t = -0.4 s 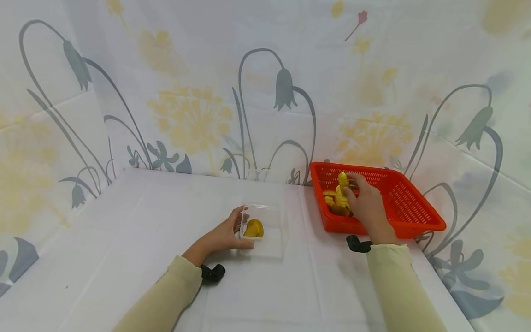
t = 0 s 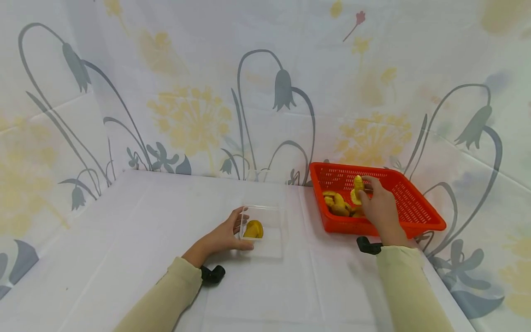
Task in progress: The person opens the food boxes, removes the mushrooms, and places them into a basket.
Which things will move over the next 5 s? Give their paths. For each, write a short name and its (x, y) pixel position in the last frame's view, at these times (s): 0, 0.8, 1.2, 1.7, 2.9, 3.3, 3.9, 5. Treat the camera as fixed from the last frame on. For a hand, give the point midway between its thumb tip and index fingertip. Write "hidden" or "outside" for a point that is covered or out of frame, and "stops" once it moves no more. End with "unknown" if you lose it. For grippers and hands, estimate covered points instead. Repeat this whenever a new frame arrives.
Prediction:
yellow mushroom: (358, 190) (377, 202) (372, 205) hidden (380, 202) stops
right hand: (362, 184) (379, 195) (377, 200) (362, 196) (303, 199) (290, 204) (275, 210) (258, 222)

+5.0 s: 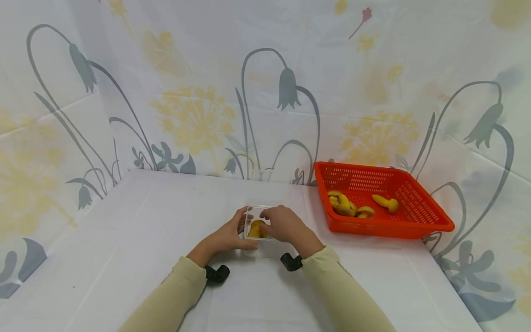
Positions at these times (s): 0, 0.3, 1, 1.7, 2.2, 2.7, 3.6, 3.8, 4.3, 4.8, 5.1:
yellow mushroom: (257, 230) (257, 230) (256, 226) (266, 221) (284, 209) (306, 197) (346, 189) (351, 191) (367, 198) (381, 203) (384, 207)
right hand: (262, 222) (261, 226) (261, 221) (271, 209) (290, 197) (314, 185) (358, 180) (363, 181) (378, 187) (389, 193) (390, 198)

